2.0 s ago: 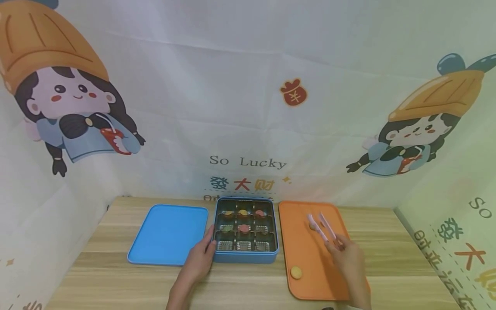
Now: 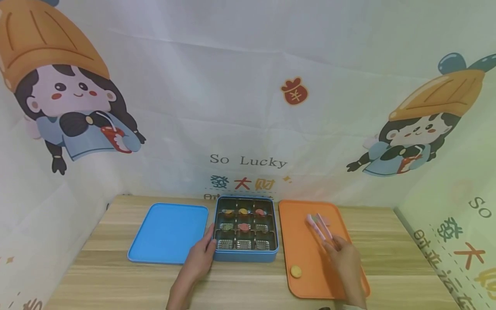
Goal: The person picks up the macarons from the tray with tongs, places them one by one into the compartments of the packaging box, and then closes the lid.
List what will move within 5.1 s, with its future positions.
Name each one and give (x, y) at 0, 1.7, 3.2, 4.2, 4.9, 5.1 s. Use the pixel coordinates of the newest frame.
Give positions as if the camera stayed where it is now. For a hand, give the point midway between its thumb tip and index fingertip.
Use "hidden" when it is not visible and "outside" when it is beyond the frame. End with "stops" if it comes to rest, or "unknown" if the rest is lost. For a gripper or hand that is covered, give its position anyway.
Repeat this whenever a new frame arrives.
pink tongs: (322, 231) (299, 225) (282, 230) stops
green macaron: (315, 219) (290, 213) (270, 218) stops
right hand: (317, 233) (295, 229) (280, 234) stops

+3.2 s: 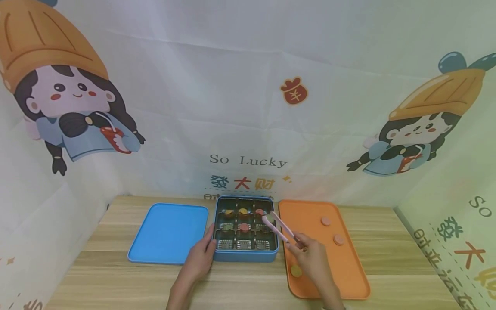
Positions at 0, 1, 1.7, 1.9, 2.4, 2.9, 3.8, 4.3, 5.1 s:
pink tongs: (282, 230) (279, 231) (279, 231) (279, 231) (279, 231) (283, 230) (329, 228) (332, 230) (333, 231)
green macaron: (270, 218) (266, 220) (267, 220) (267, 221) (265, 222) (264, 228) stops
right hand: (280, 233) (277, 234) (277, 234) (276, 234) (277, 234) (280, 233) (322, 231) (324, 233) (322, 238)

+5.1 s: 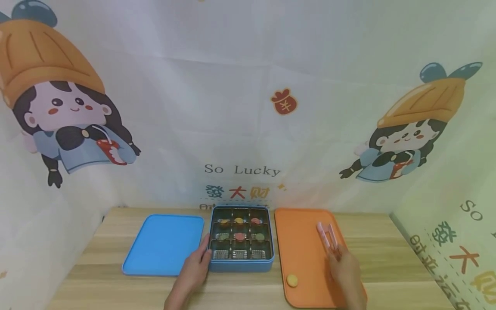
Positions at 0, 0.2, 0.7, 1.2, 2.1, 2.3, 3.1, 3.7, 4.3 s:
pink tongs: (329, 239) (325, 232) (299, 226) (270, 233) (244, 248) (240, 250) (237, 254) stops
pink macaron: (325, 227) (320, 220) (290, 210) (257, 222) (230, 239) (225, 242) (222, 245) stops
right hand: (318, 246) (317, 237) (295, 234) (273, 242) (252, 252) (248, 255) (244, 257) stops

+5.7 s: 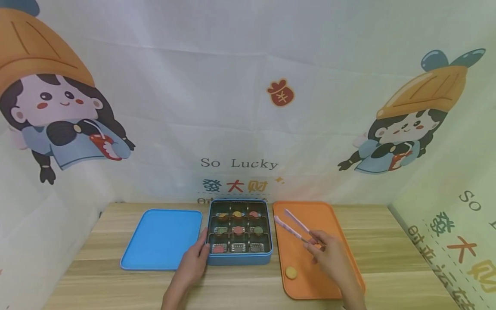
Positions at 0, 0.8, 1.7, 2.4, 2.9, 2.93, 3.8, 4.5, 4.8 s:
pink tongs: (297, 228) (338, 242) (344, 245) (333, 231) (318, 221) (316, 221) (296, 222) (283, 226) (279, 227)
pink macaron: (333, 239) (333, 239) (334, 237) (322, 220) (305, 209) (304, 208) (283, 210) (268, 216) (264, 218)
right hand: (296, 233) (335, 245) (343, 248) (333, 236) (318, 228) (317, 228) (299, 229) (287, 232) (285, 233)

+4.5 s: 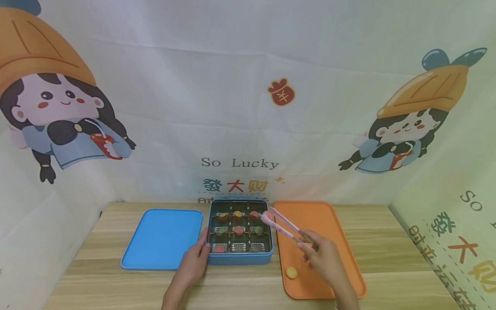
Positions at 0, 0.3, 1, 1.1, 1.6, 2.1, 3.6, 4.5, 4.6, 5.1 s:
pink tongs: (284, 226) (280, 227) (276, 230) (275, 230) (270, 232) (267, 234) (256, 240) (254, 242) stops
pink macaron: (268, 215) (264, 218) (260, 221) (259, 221) (255, 223) (252, 225) (240, 234) (240, 236) stops
right hand: (287, 232) (285, 233) (282, 235) (281, 235) (277, 236) (274, 237) (264, 242) stops

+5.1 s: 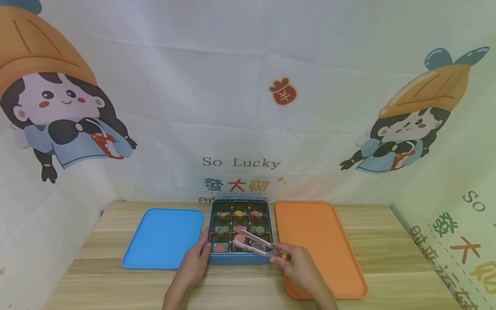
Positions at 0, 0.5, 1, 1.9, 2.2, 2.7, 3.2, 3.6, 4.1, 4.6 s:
pink tongs: (254, 244) (254, 245) (254, 245) (269, 242) (279, 246) (301, 256) (311, 271) (312, 272) (312, 272) (311, 267)
right hand: (264, 245) (263, 245) (263, 245) (276, 243) (286, 245) (307, 253) (317, 265) (319, 266) (317, 265) (317, 261)

